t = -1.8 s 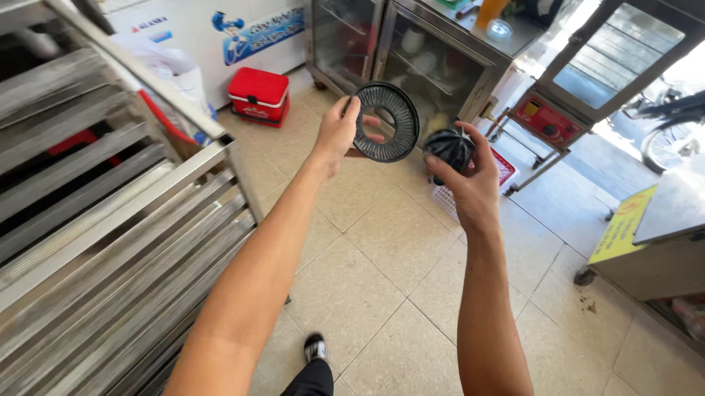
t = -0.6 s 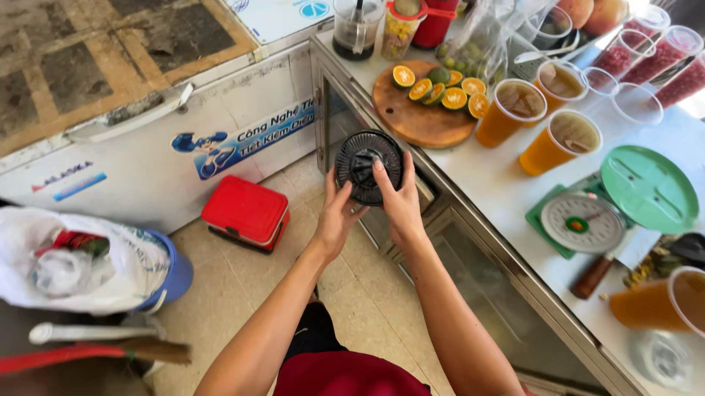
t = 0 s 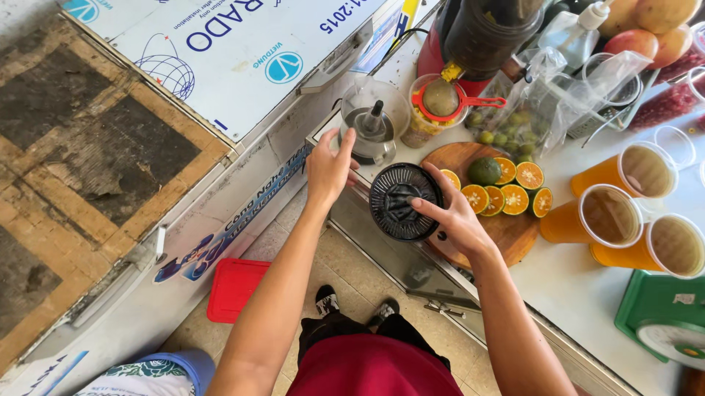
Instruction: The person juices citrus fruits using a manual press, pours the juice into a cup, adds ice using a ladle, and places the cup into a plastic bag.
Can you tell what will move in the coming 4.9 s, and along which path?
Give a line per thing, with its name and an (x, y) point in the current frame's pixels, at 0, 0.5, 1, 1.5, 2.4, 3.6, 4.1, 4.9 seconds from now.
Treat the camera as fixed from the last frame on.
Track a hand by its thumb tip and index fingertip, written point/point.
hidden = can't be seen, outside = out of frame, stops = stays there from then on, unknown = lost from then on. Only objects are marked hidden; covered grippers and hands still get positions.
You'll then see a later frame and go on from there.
black juicer strainer basket: (405, 202) (402, 196) (358, 114) (359, 123) stops
black juicer reamer cone: (402, 201) (402, 188) (358, 107) (350, 112) (353, 113) (367, 114) hidden hidden
green-skinned orange half: (448, 180) (448, 180) (448, 180) (448, 180) hidden (422, 141) (355, 108) (354, 114)
left hand: (352, 132)/(338, 129) (337, 137)/(327, 111) (326, 109)/(327, 109) (334, 124)/(328, 106) (341, 141)/(316, 112) (418, 172)/(388, 116) (376, 154)/(337, 87) (374, 153)/(318, 78)
right hand: (414, 205)/(424, 166) (406, 198)/(410, 157) (361, 105)/(380, 78) (362, 108)/(368, 86) (351, 131)/(362, 97) (439, 111)/(416, 110) (337, 105)/(342, 97) (336, 107)/(342, 104)

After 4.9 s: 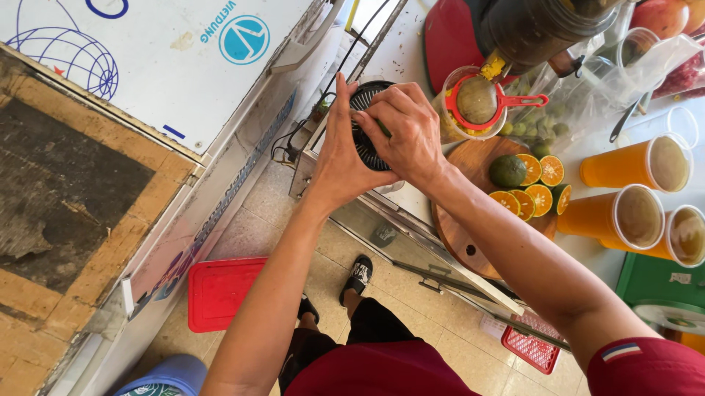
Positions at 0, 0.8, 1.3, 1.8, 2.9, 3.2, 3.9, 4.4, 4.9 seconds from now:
green-skinned orange half: (382, 125) hidden hidden hidden hidden hidden hidden (490, 135) (474, 157)
left hand: (407, 177)/(334, 75) (403, 181)/(337, 75) (405, 180)/(343, 74) (407, 179)/(348, 72) (407, 180)/(345, 72) (405, 179)/(342, 72) (406, 174)/(351, 69) (407, 176)/(370, 84) (504, 233)/(500, 179)
right hand: (358, 116)/(367, 112) (364, 118)/(364, 114) (368, 124)/(372, 120) (366, 120)/(372, 118) (367, 111)/(373, 109) (366, 111)/(372, 113) (365, 106)/(375, 110) (500, 125)/(495, 108) (530, 165)/(520, 150)

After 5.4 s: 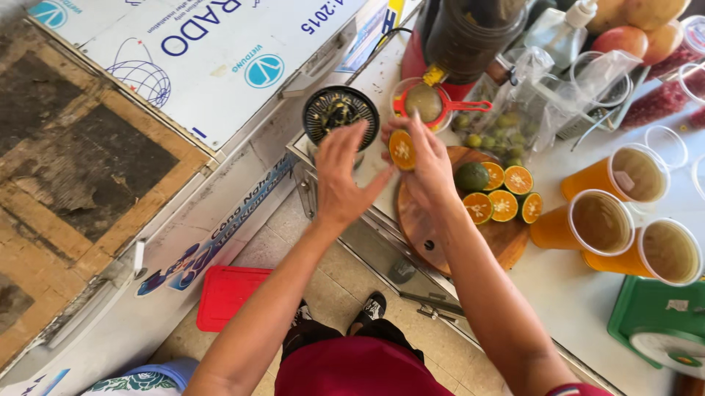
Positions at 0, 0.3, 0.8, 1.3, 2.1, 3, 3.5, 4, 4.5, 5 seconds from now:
green-skinned orange half: (425, 157) (425, 157) (425, 157) (425, 157) (425, 157) (425, 157) (425, 157) (425, 157) (425, 200) (423, 193)
green-skinned orange half: (402, 150) (337, 103) (342, 120) (342, 116) (342, 118) (339, 115) (413, 104) (432, 143) (449, 175) (449, 175)
green-skinned orange half: (476, 208) (476, 208) (476, 208) (476, 208) (476, 208) (476, 208) (476, 208) (477, 202) (476, 205) (444, 157)
left hand: (396, 173)/(360, 123) (360, 153)/(312, 82) (354, 155)/(303, 84) (355, 154)/(299, 82) (357, 156)/(297, 81) (357, 155)/(299, 80) (360, 156)/(310, 77) (446, 184)/(444, 158) (442, 164)/(433, 152) (429, 196)/(422, 176)
right hand: (413, 118)/(391, 120) (313, 107)/(315, 88) (312, 106)/(315, 103) (313, 103)/(316, 101) (315, 105)/(319, 105) (315, 105)/(320, 103) (408, 96)/(406, 91) (485, 191)/(490, 182) (465, 211)/(484, 192) (473, 135)/(448, 128)

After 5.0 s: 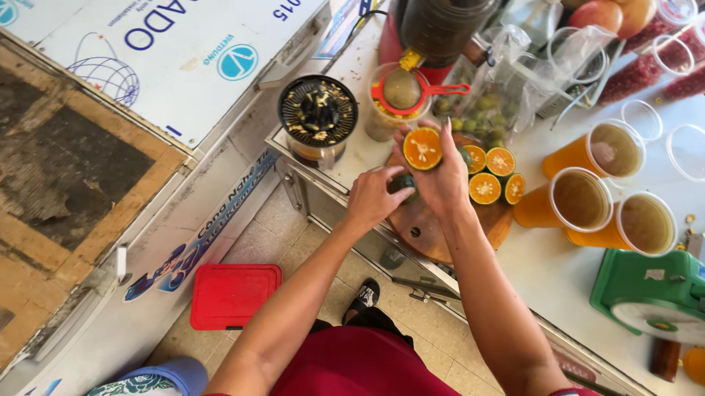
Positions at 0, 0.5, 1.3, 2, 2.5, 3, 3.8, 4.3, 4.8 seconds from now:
green-skinned orange half: (422, 148) (312, 107) (312, 103) (312, 102) (312, 99) (310, 99) (401, 177) hidden hidden
green-skinned orange half: (463, 160) (463, 160) (463, 160) (463, 160) (463, 160) (463, 160) (463, 160) (460, 158) (413, 123)
left hand: (409, 188)/(402, 168) (327, 153)/(280, 67) (333, 151)/(280, 68) (332, 150)/(268, 65) (332, 151)/(276, 64) (334, 149)/(279, 62) (350, 126)/(315, 67) (458, 175)/(469, 138) (400, 146)/(381, 102)
right hand: (449, 125)/(424, 118) (284, 100)/(287, 90) (285, 88)/(294, 91) (291, 87)/(294, 88) (296, 87)/(297, 88) (296, 93)/(300, 89) (391, 177)/(394, 157) (497, 171)/(506, 154) (442, 91)/(414, 93)

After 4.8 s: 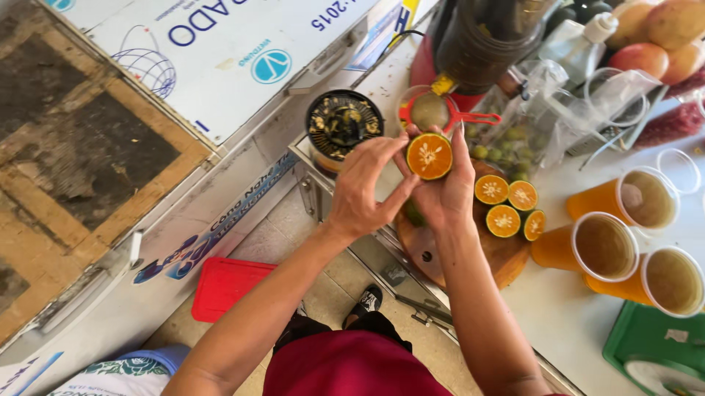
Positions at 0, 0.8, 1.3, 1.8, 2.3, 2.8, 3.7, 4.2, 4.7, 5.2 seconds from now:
green-skinned orange half: (430, 156) (338, 118) (339, 120) (341, 119) (343, 120) (340, 119) (367, 90) (462, 175) hidden hidden
green-skinned orange half: (491, 189) (491, 189) (491, 189) (491, 189) (491, 189) (491, 189) (491, 189) (491, 189) (492, 185) (441, 152)
left hand: (415, 180)/(401, 136) (351, 167)/(312, 85) (356, 169)/(313, 83) (357, 170)/(313, 83) (357, 169)/(312, 82) (357, 170)/(313, 84) (357, 164)/(317, 75) (359, 132)/(320, 66) (483, 195)/(510, 163) (439, 167)/(425, 114)
right hand: (463, 129)/(434, 127) (317, 108)/(321, 105) (318, 110)/(322, 108) (322, 107)/(323, 105) (325, 108)/(326, 105) (323, 109)/(325, 106) (346, 80)/(350, 77) (453, 171)/(463, 159) (545, 204)/(543, 193) (476, 118)/(441, 120)

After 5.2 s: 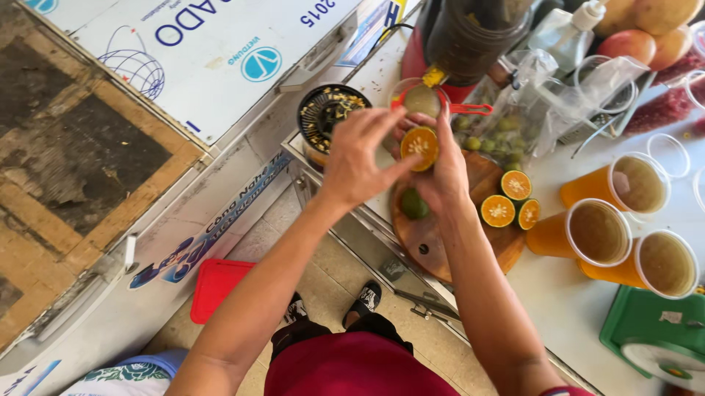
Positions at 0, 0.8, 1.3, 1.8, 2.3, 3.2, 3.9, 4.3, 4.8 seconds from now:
green-skinned orange half: (419, 147) (318, 117) (322, 120) (325, 114) (324, 114) (322, 115) (321, 109) (409, 114) hidden
left hand: (417, 162)/(399, 110) (336, 163)/(298, 85) (323, 160)/(306, 84) (275, 87)/(316, 84) (274, 88)/(314, 84) (278, 90)/(313, 83) (317, 113)/(320, 86) (304, 104)/(306, 79) (494, 181)/(505, 159)
right hand: (450, 112)/(416, 115) (297, 104)/(298, 104) (302, 107)/(304, 109) (303, 100)/(308, 108) (302, 97)/(308, 106) (300, 98)/(307, 110) (304, 99)/(312, 104) (427, 83)/(409, 82) (485, 199)/(492, 177)

